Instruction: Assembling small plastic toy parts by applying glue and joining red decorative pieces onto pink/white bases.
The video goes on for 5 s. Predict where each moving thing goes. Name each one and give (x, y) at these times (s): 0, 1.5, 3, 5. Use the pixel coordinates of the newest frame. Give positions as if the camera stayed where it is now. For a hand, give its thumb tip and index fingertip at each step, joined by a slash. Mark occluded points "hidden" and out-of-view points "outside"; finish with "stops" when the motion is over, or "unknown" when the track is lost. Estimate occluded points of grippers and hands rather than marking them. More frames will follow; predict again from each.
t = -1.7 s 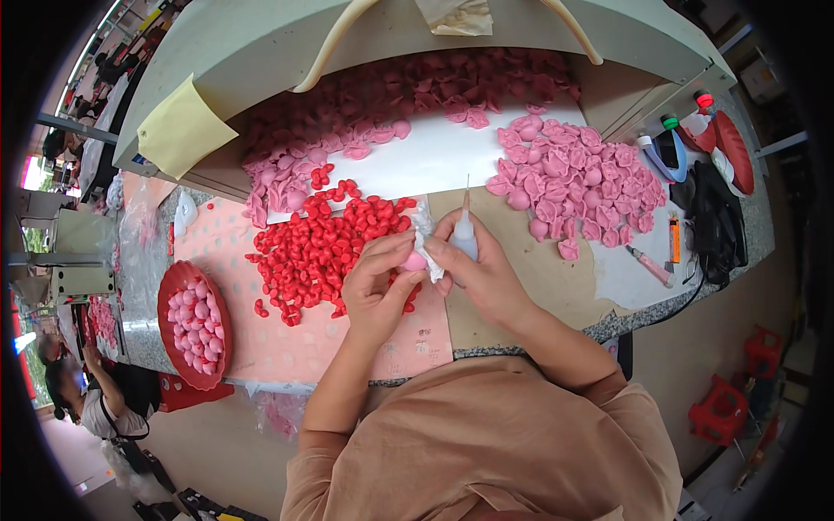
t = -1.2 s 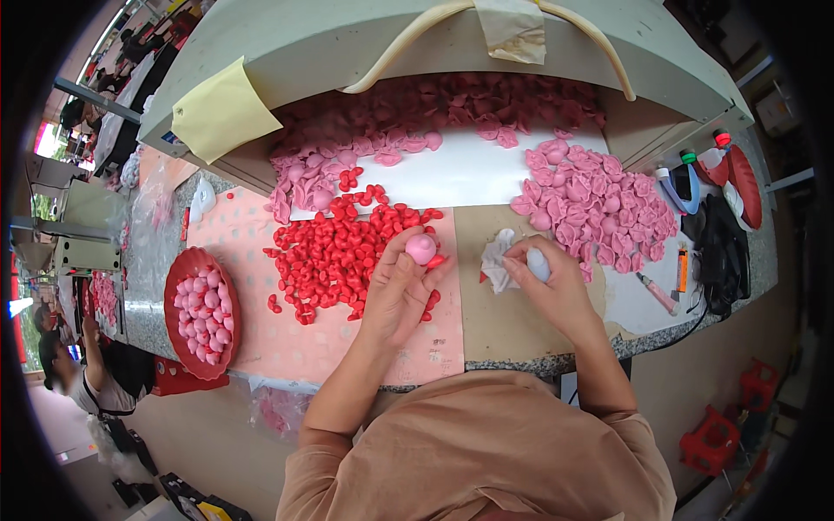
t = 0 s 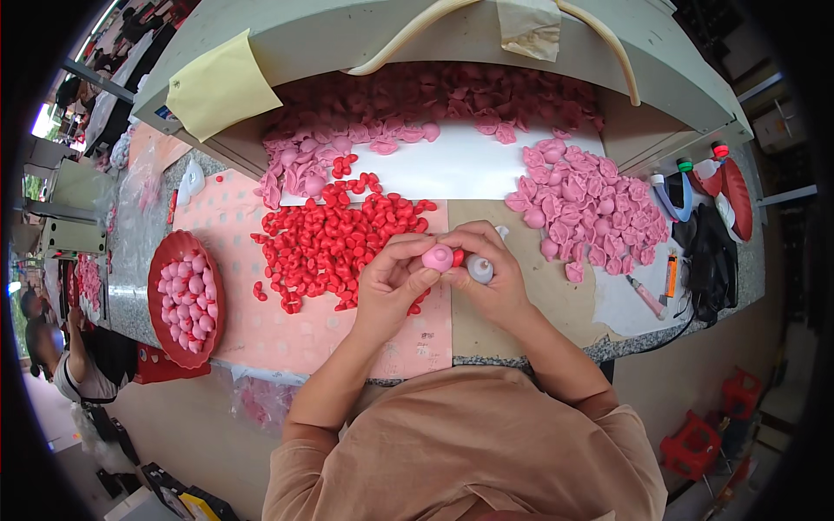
needle-tip glue bottle: (480, 268) (471, 244) (490, 239) (504, 230)
left hand: (431, 276)/(426, 243) (439, 270)/(416, 226) (439, 268)/(436, 235) (433, 265)/(430, 235)
right hand: (442, 275)/(442, 242) (434, 258)/(440, 229) (457, 251)/(460, 240) (471, 246)/(476, 236)

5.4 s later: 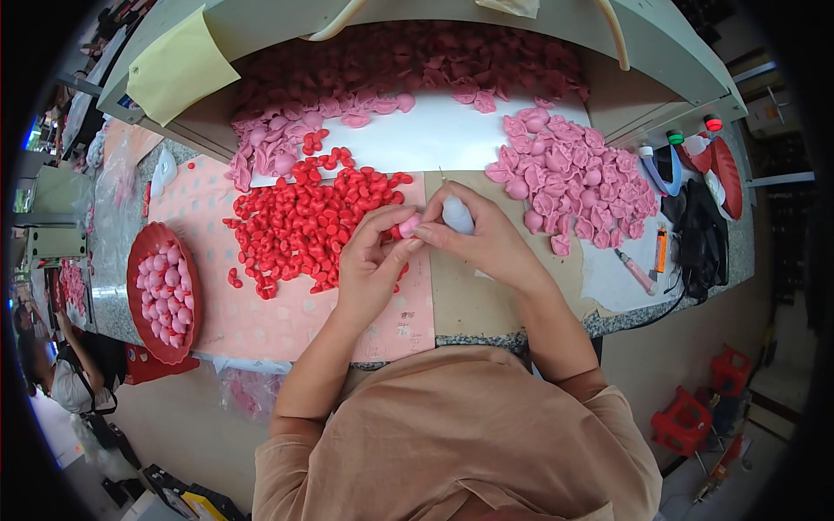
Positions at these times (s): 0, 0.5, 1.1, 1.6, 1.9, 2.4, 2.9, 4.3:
pink toy figure with red base: (408, 227) (411, 231) (409, 224) (383, 235) (371, 231) (368, 224) (388, 230) (402, 221)
needle-tip glue bottle: (457, 215) (461, 211) (487, 195) (496, 193) (497, 191) (482, 198) (428, 235) (461, 217)
small flat red scraper: (441, 220) (441, 218) (442, 217) (448, 209) (451, 209) (443, 218) hidden (445, 188)
left hand: (414, 243)/(410, 211) (416, 245)/(411, 212) (409, 243)/(405, 209) (378, 224)/(389, 218) (345, 210)/(377, 209) (345, 210)/(370, 205) (353, 211)/(399, 213) (383, 224)/(395, 206)
right hand: (423, 235)/(429, 221) (424, 237)/(434, 226) (451, 215)/(461, 207) (458, 208)/(468, 199) (459, 205)/(466, 198) (449, 210)/(452, 200) (394, 254)/(395, 211) (423, 237)/(412, 207)

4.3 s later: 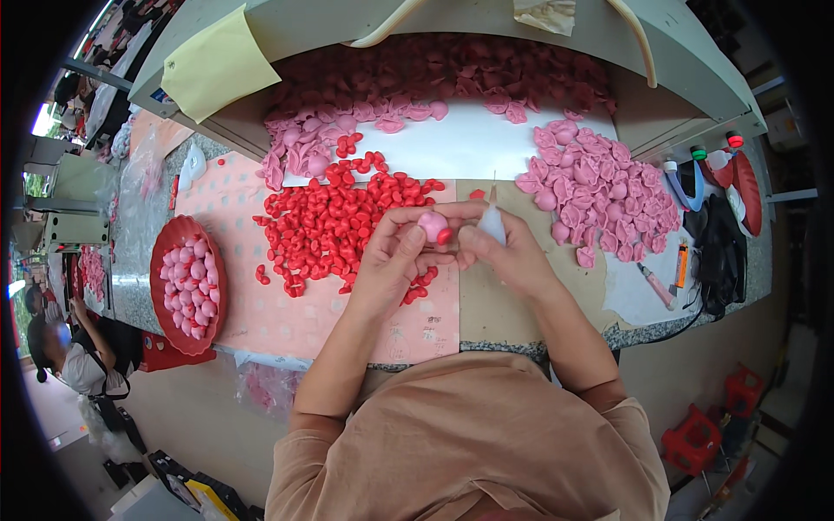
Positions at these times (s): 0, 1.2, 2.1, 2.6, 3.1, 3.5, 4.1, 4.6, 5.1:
needle-tip glue bottle: (491, 225) (482, 224) (482, 225) (484, 223) (482, 226) (518, 224) (517, 233) (484, 241) (538, 228)
crumpled white tissue: (518, 267) (518, 267) (518, 267) (518, 267) (518, 267) (518, 267) (465, 225) (439, 236) (501, 227)
left hand: (415, 229)/(427, 211) (428, 240)/(434, 218) (428, 240)/(433, 214) (431, 237)/(436, 209) (425, 239)/(435, 217) (418, 229)/(431, 209) (420, 238)/(435, 220) (424, 231)/(433, 220) (423, 235)/(446, 216)
right hand: (454, 243)/(444, 213) (452, 239)/(442, 222) (451, 238)/(443, 223) (453, 232)/(445, 219) (451, 238)/(444, 222) (482, 234)/(474, 218) (479, 237)/(482, 213) (454, 234)/(455, 220) (509, 229)/(509, 215)

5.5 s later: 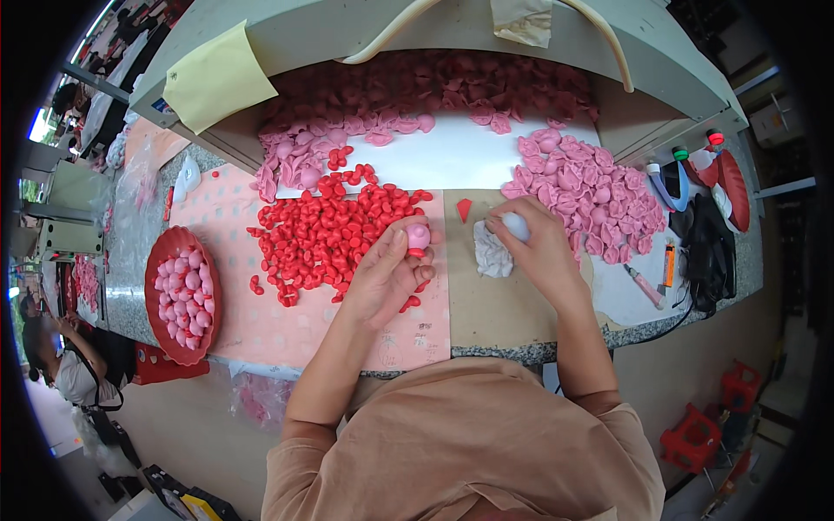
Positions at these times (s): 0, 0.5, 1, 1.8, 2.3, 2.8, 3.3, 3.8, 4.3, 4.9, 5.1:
pink toy figure with red base: (417, 237) (415, 236) (417, 237) (422, 245) (420, 243) (419, 247) (419, 251) (424, 254) (420, 243) (428, 256) (425, 244)
needle-tip glue bottle: (513, 227) (492, 206) (466, 231) (468, 234) (485, 223) (468, 233) (491, 218) (488, 218) (507, 211) (475, 228) (475, 236)
small flat red scraper: (464, 208) (454, 218) hidden hidden (447, 225) (449, 226) (451, 227) (448, 234) (467, 222) hidden hidden
left hand: (398, 233)/(422, 219) (397, 230)/(418, 221) (400, 228)/(419, 225) (409, 237)/(422, 224) (409, 240)/(421, 219) (400, 231)/(424, 228) (400, 234)/(429, 235) (404, 242)/(433, 234) (401, 239)/(421, 222) (413, 260)/(423, 239) (410, 249)/(416, 226)
right hand: (499, 229)/(502, 211) (460, 215)/(465, 207) (433, 235)/(424, 222) (438, 241)/(432, 231) (449, 234)/(450, 229) (438, 242)/(439, 235) (453, 228)/(457, 221) (453, 229)/(454, 225) (474, 220)/(472, 211) (439, 244)/(437, 240) (439, 232)/(437, 228)

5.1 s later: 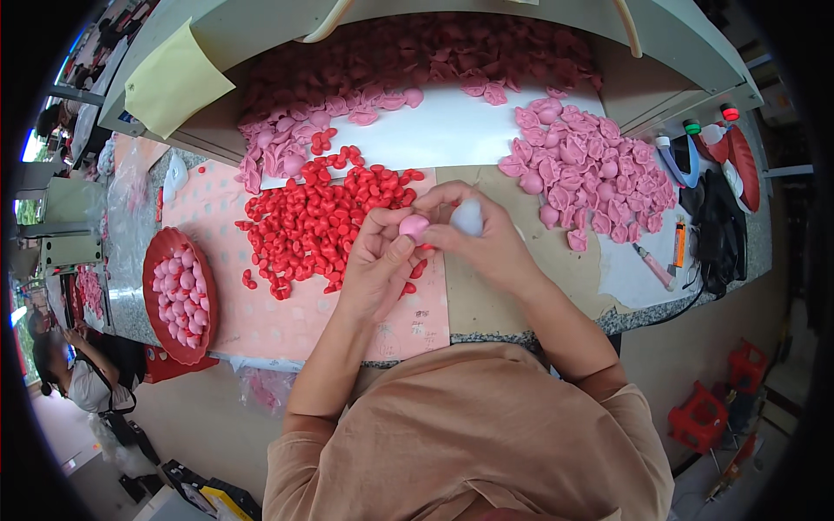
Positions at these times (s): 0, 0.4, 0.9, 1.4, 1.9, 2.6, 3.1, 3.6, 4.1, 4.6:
left hand: (398, 235)/(404, 210) (393, 228)/(405, 209) (406, 232)/(409, 210) (411, 235)/(410, 214) (408, 235)/(409, 210) (416, 242)/(412, 206) (415, 240)/(404, 205) (423, 242)/(413, 215) (407, 236)/(404, 214) (411, 236)/(410, 208)
right hand: (428, 216)/(426, 211) (433, 224)/(422, 214) (435, 227)/(420, 210) (433, 228)/(422, 211) (434, 230)/(423, 209) (433, 228)/(421, 201) (431, 229)/(418, 192) (432, 227)/(421, 191) (433, 231)/(419, 199) (435, 230)/(422, 200)

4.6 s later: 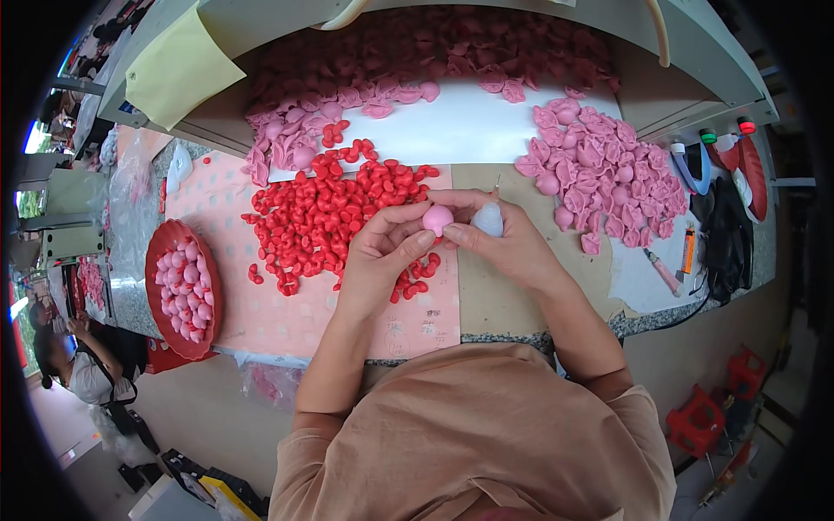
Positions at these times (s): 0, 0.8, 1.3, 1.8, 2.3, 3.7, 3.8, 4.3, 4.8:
pink toy figure with red base: (438, 220) (438, 228) (436, 228) (436, 228) (437, 221) (437, 239) stops
left hand: (425, 234)/(425, 205) (427, 240)/(424, 215) (427, 240)/(422, 216) (426, 242)/(422, 218) (420, 227)/(426, 211) (426, 244)/(426, 232) stops
right hand: (451, 229)/(437, 198) (448, 242)/(432, 206) (447, 241)/(430, 207) (446, 241)/(431, 207) (450, 221)/(436, 201) (453, 246)/(439, 229) stops

